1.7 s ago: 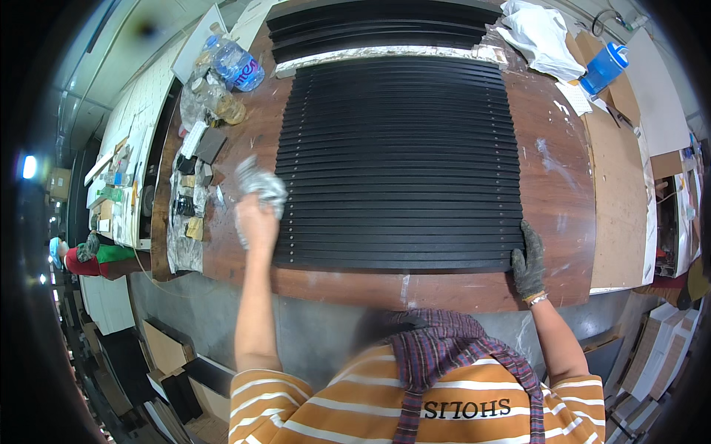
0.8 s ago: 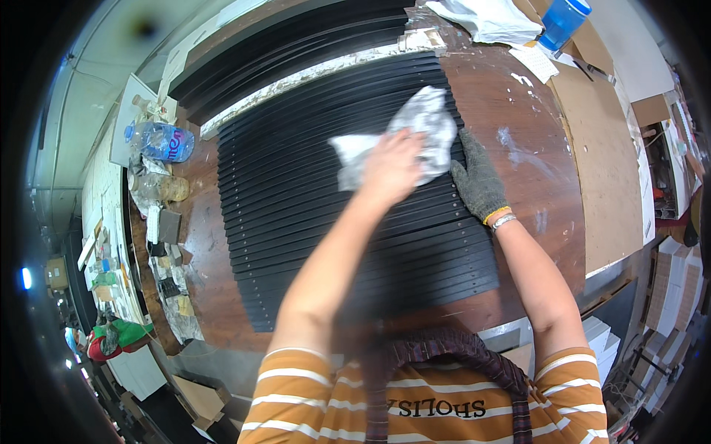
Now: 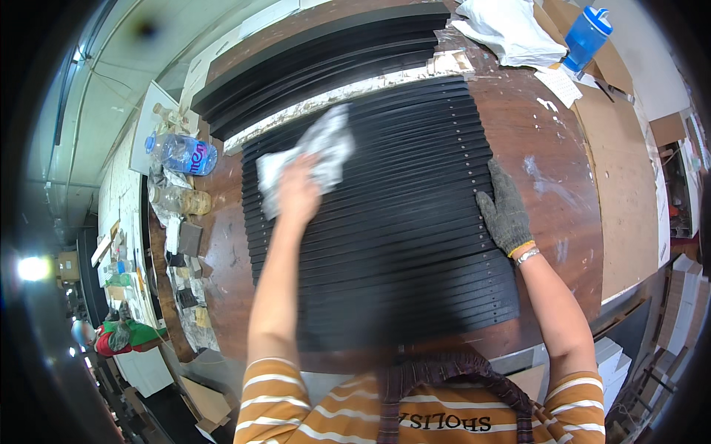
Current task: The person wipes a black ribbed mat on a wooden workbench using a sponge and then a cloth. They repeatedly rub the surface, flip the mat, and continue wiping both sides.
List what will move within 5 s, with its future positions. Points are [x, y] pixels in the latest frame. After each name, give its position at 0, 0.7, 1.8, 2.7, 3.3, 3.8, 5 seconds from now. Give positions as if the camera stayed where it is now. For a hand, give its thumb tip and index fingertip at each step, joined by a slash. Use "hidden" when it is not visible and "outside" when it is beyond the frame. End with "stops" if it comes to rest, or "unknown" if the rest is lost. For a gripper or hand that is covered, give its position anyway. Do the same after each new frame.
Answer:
stained white cloth: [313, 155] [271, 153] [286, 139] [225, 196] [225, 196] [225, 196] [206, 234]
black ribbed mat: [372, 211] [372, 211] [372, 211] [382, 208] [387, 211] [396, 229] [380, 242]
left hand: [313, 182]/[317, 155] [280, 172]/[276, 155] [292, 163]/[298, 143] [330, 122]/[320, 104] [340, 123]/[325, 117] [347, 146]/[331, 139] [223, 234]/[214, 233]
right hand: [480, 194]/[493, 163] [484, 192]/[497, 160] [460, 95]/[460, 75] [494, 78]/[486, 80] [472, 101]/[467, 85] [470, 124]/[474, 107] [453, 130]/[458, 106]

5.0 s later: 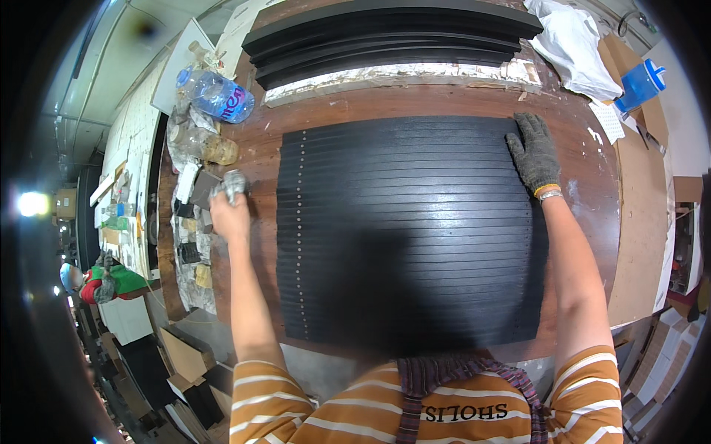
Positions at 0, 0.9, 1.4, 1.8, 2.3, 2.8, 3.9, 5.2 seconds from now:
stained white cloth: [231, 186] [496, 334] [524, 351] [513, 324] [485, 311] [295, 302] [249, 317] [237, 230]
left hand: [250, 190]/[238, 187] [508, 357]/[526, 339] [524, 354]/[541, 339] [490, 336]/[501, 321] [431, 331]/[442, 310] [283, 321]/[286, 312] [266, 308]/[262, 291] [227, 204]/[225, 186]
right hand: [512, 136]/[520, 115] [518, 135]/[529, 114] [571, 264]/[577, 246] [530, 312]/[541, 288] [523, 307]/[538, 285] [526, 303]/[540, 282] [260, 306]/[265, 294] [220, 161]/[221, 132]

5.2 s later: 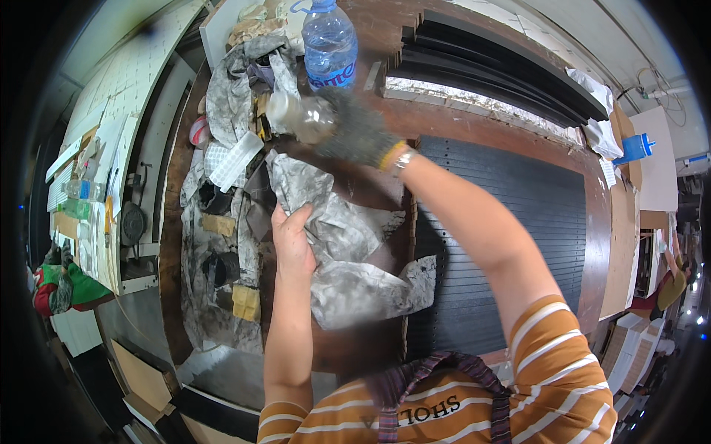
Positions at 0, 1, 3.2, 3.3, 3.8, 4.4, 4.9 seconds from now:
stained white cloth: [344, 244] [368, 244] [556, 249] [556, 261] [555, 230] [562, 247] [560, 256]
small clear bottle of yellowish liquid: [311, 118] [411, 147] [422, 131] stops
left hand: [314, 203]/[308, 177] [351, 215]/[353, 188] [555, 280]/[566, 264] [553, 284]/[567, 270] [561, 251]/[568, 231] [554, 286]/[570, 272] [545, 303]/[562, 289]
right hand: [314, 140]/[319, 100] [404, 152]/[394, 135] [551, 314]/[570, 283] [548, 307]/[569, 277] [549, 308]/[567, 277] [549, 327]/[569, 292] [544, 328]/[567, 293]

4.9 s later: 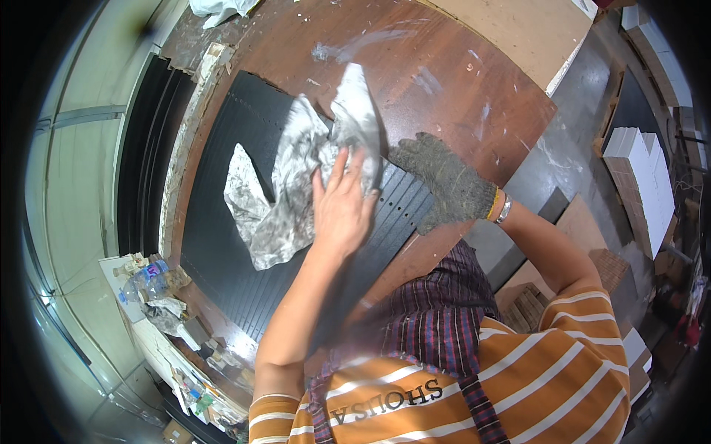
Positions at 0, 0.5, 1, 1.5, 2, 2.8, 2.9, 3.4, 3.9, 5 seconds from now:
stained white cloth: [302, 172] [341, 188] [344, 179] [335, 209] [357, 208] [260, 342] [277, 371] [288, 360] [312, 256] [342, 237]
left hand: [375, 208]/[377, 169] [405, 227]/[413, 188] [409, 220]/[423, 186] [365, 260]/[375, 228] [423, 226]/[424, 199] [296, 358]/[286, 350] [287, 364]/[287, 362] [285, 343]/[280, 340] [346, 273]/[343, 246] [353, 277]/[357, 252]
right hand: [418, 227]/[398, 155] [414, 210]/[410, 146] [413, 207]/[399, 163] [420, 202]/[407, 160] [425, 196]/[413, 150] [429, 211]/[405, 155] [428, 210]/[404, 153] [432, 206]/[407, 151] [430, 207]/[407, 152] [426, 207]/[405, 154]

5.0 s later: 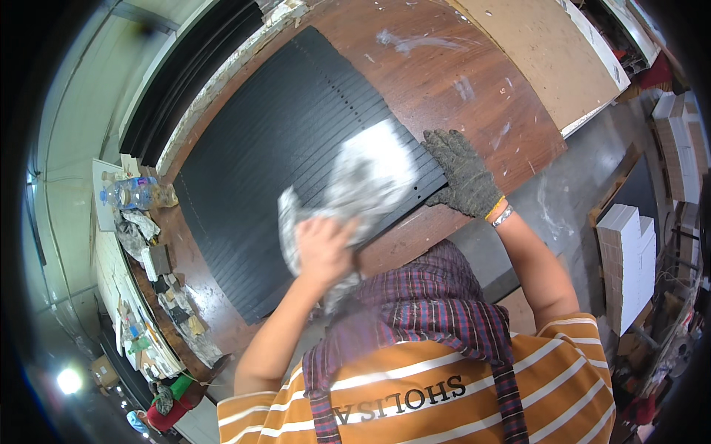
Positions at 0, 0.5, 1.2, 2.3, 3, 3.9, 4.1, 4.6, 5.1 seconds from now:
stained white cloth: [344, 200] [275, 320] [280, 327] [264, 276] [321, 183] [272, 195] [246, 227] [251, 241] [228, 287]
left hand: [340, 244]/[354, 218] [239, 310]/[242, 305] [243, 326]/[248, 324] [316, 243]/[311, 234] [371, 170]/[371, 141] [298, 214]/[307, 196] [223, 234]/[215, 217] [249, 272]/[243, 269] [197, 293]/[197, 291]
right hand: [429, 197]/[426, 142] [431, 204]/[427, 140] [437, 195]/[428, 139] [443, 194]/[439, 137] [432, 205]/[435, 143] [431, 191]/[431, 145] [432, 199]/[431, 145] [418, 186]/[418, 146] [256, 219]/[246, 201]

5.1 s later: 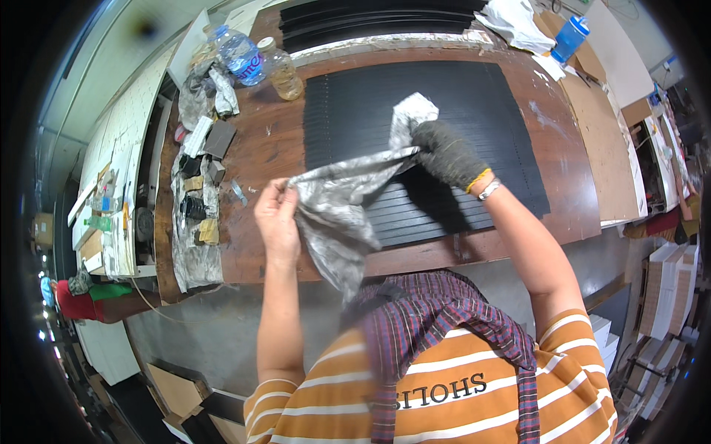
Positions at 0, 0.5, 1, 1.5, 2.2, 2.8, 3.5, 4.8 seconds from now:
stained white cloth: [339, 200] [342, 181] [371, 196] [362, 181] [246, 169] [272, 158] [276, 157] [352, 90]
small clear bottle of yellowish liquid: [282, 72] [282, 72] [282, 72] [282, 72] [282, 72] [277, 92] [287, 82] [291, 59]
left hand: [297, 184]/[300, 181] [287, 219]/[286, 212] [385, 192]/[377, 175] [361, 162]/[364, 161] [225, 161]/[227, 151] [257, 146]/[259, 135] [263, 146]/[265, 133] [374, 92]/[373, 83]
right hand: [414, 158]/[412, 139] [434, 130]/[426, 116] [458, 136]/[454, 124] [426, 112]/[420, 96] [286, 87]/[301, 56] [288, 101]/[273, 91] [294, 96]/[285, 86] [511, 83]/[512, 75]

